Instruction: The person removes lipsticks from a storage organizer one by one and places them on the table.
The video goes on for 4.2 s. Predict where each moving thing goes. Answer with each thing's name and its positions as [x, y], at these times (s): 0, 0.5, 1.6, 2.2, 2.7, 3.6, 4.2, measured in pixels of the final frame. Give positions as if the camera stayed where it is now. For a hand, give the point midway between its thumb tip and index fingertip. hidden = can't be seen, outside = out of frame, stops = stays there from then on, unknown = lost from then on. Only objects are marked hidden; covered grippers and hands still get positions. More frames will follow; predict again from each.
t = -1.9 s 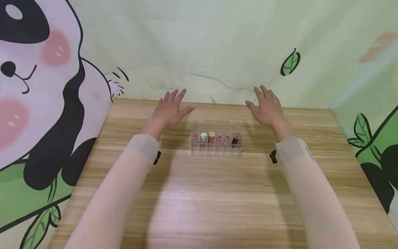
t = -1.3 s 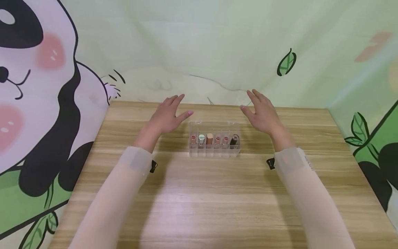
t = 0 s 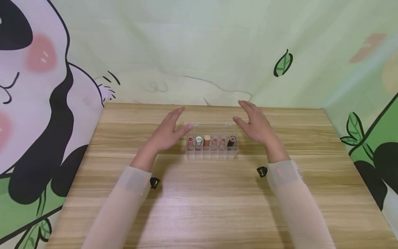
right hand: [232, 110] [230, 115] [228, 123] [228, 128] [226, 131] stops

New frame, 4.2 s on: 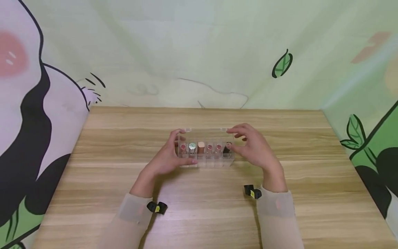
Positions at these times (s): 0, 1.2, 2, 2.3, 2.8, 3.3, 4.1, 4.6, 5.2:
black lipstick tube: [227, 148] [227, 148] [227, 147] [227, 147] [227, 146] [229, 143] [232, 139] [236, 137] [241, 136]
right hand: [223, 139] [221, 144] [221, 142] [221, 141] [221, 140] [224, 137] [228, 131] [232, 130] [236, 128]

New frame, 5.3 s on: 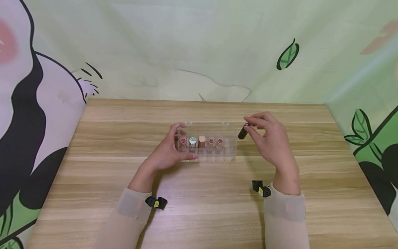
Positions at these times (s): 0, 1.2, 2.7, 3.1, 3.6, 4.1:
black lipstick tube: [244, 131] [243, 137] [239, 147] stops
right hand: [240, 123] [238, 130] [234, 140] stops

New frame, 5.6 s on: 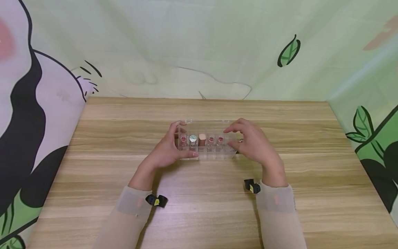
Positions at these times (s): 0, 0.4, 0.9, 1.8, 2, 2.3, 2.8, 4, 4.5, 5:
clear and gold lipstick with red tip: [221, 142] [221, 142] [221, 142] [220, 141] [220, 141] [221, 141] [221, 140] [222, 138] [224, 135] [231, 131]
right hand: [223, 137] [219, 137] [215, 136] [214, 137] [215, 136] [215, 136] [216, 135] [219, 132] [222, 129] [229, 125]

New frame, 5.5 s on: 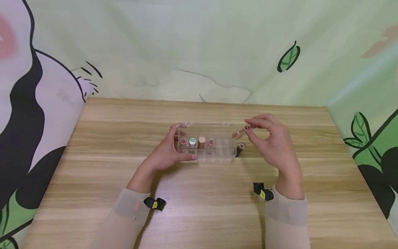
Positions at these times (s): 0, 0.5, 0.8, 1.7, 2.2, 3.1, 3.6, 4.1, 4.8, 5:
clear and gold lipstick with red tip: [241, 132] [255, 134] [256, 135] [253, 145] [251, 147] [249, 148] stops
right hand: [241, 127] [252, 127] [253, 129] [247, 140] [245, 142] unknown

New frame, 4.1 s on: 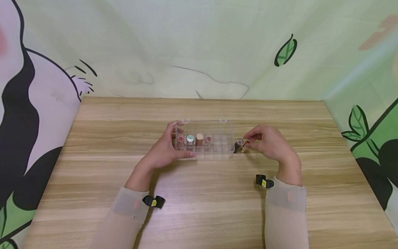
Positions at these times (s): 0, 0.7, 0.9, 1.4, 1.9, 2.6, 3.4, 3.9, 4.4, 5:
right hand: [240, 141] [240, 141] [241, 140] [241, 138] [240, 137] [235, 135] [232, 134] [224, 132] [221, 132] [217, 133]

